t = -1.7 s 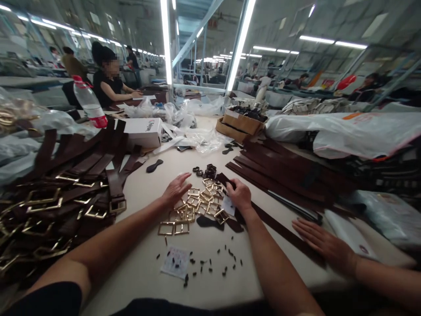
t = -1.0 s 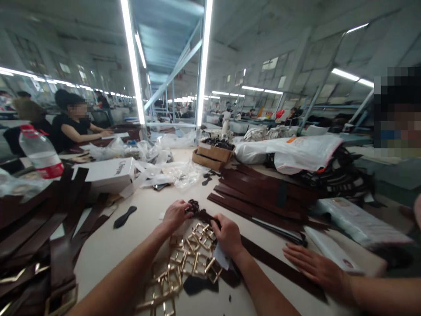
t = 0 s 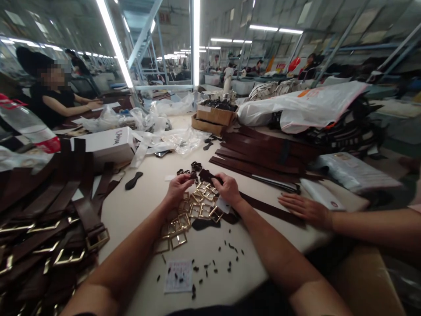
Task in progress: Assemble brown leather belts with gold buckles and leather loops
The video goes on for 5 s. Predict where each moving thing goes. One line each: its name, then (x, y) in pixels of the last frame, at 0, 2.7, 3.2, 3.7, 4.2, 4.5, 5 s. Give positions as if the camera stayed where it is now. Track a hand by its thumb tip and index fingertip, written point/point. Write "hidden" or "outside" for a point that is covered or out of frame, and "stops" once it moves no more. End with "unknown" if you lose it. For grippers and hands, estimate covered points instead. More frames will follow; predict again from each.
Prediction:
brown leather belt strap: (249, 199) (249, 203) (240, 202) (237, 200) (246, 202) (248, 203) (249, 203)
dark leather loop: (193, 176) (202, 184) (198, 183) (196, 184) (207, 180) hidden hidden
left hand: (194, 180)/(191, 179) (206, 177)/(204, 177) (196, 182)/(195, 175) (195, 181)/(195, 173) (187, 185)/(187, 186) (196, 200)/(198, 198) (196, 189)/(195, 191)
right hand: (212, 179)/(212, 180) (205, 190)/(205, 191) (198, 191)/(200, 181) (201, 187)/(200, 184) (211, 182)/(210, 183) stops

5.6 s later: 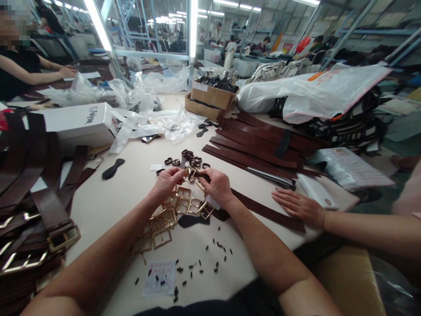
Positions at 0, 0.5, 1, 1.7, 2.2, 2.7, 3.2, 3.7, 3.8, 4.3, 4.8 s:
brown leather belt strap: (242, 199) (240, 200) (245, 196) (267, 225) (254, 213) (243, 203) (232, 203) (220, 204) stops
gold buckle: (191, 175) (193, 176) (189, 172) (197, 174) (198, 177) (199, 179) (194, 174) (196, 178) stops
left hand: (188, 171)/(186, 176) (192, 177)/(192, 172) (188, 172)/(188, 167) unknown

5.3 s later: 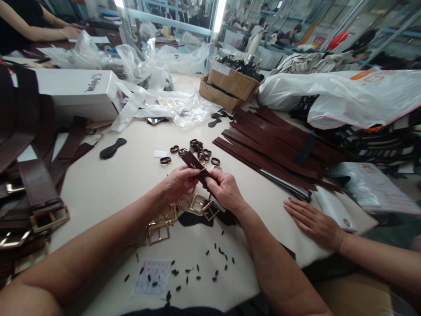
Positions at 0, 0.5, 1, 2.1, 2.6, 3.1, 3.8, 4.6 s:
brown leather belt strap: (224, 209) (226, 210) (218, 203) hidden hidden (253, 215) (254, 176) (219, 145)
gold buckle: (202, 170) (204, 171) (206, 175) hidden hidden (210, 177) (201, 180) (212, 169)
dark leather loop: hidden hidden hidden hidden hidden hidden (223, 174) (216, 156)

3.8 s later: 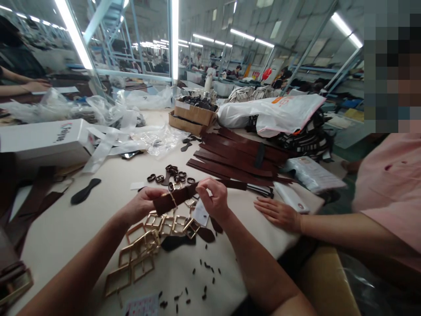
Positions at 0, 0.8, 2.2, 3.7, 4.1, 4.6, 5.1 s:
brown leather belt strap: (214, 186) (184, 168) (190, 167) (184, 166) (184, 166) (178, 167) (175, 169)
gold buckle: (173, 199) (182, 188) hidden hidden hidden hidden hidden
dark leather loop: (190, 190) (183, 177) (191, 172) (185, 176) (186, 176) hidden hidden
left hand: (173, 205)/(172, 204) (185, 198)/(186, 197) (178, 194)/(176, 197) (179, 185)/(177, 184) (181, 186)/(179, 184) (181, 187)/(182, 184) (180, 187)/(181, 188)
right hand: (198, 187)/(198, 195) (183, 192)/(175, 190) (190, 183)/(190, 187) (183, 187)/(184, 191) (182, 187)/(183, 191) (179, 193)/(178, 195) (178, 196)/(176, 198)

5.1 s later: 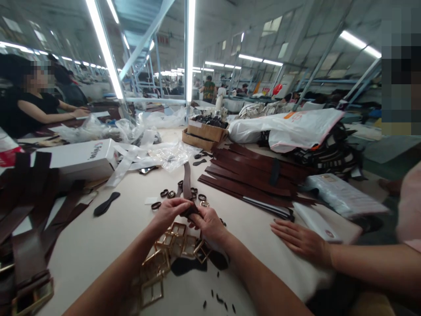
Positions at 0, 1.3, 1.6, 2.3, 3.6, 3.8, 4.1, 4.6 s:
brown leather belt strap: (187, 185) (192, 186) (192, 185) (194, 185) (204, 185) (202, 186) (205, 181) (205, 180)
dark leather loop: (191, 209) (195, 206) (197, 204) (198, 204) (200, 202) (200, 202) (205, 197) (206, 196)
right hand: (190, 214)/(187, 215) (191, 214)/(190, 217) (191, 215)/(190, 217) (193, 212)/(191, 212) (198, 205)/(191, 207) (205, 200)/(196, 202) (206, 197)/(202, 200) (209, 198)/(202, 202)

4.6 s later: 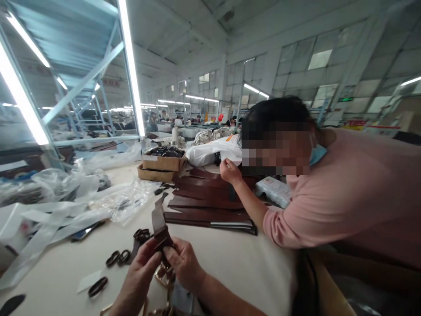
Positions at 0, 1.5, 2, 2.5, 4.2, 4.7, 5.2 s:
brown leather belt strap: (159, 224) (130, 246) (142, 236) (141, 232) hidden hidden hidden
brown leather belt strap: (209, 225) (209, 225) (209, 225) (209, 225) (209, 225) (209, 225) (200, 222)
right hand: (163, 247)/(159, 254) (155, 263)/(152, 249) (152, 258)/(152, 255) (159, 251)/(158, 256) (166, 249)/(164, 254) (165, 244)/(167, 251) (184, 223)/(183, 220)

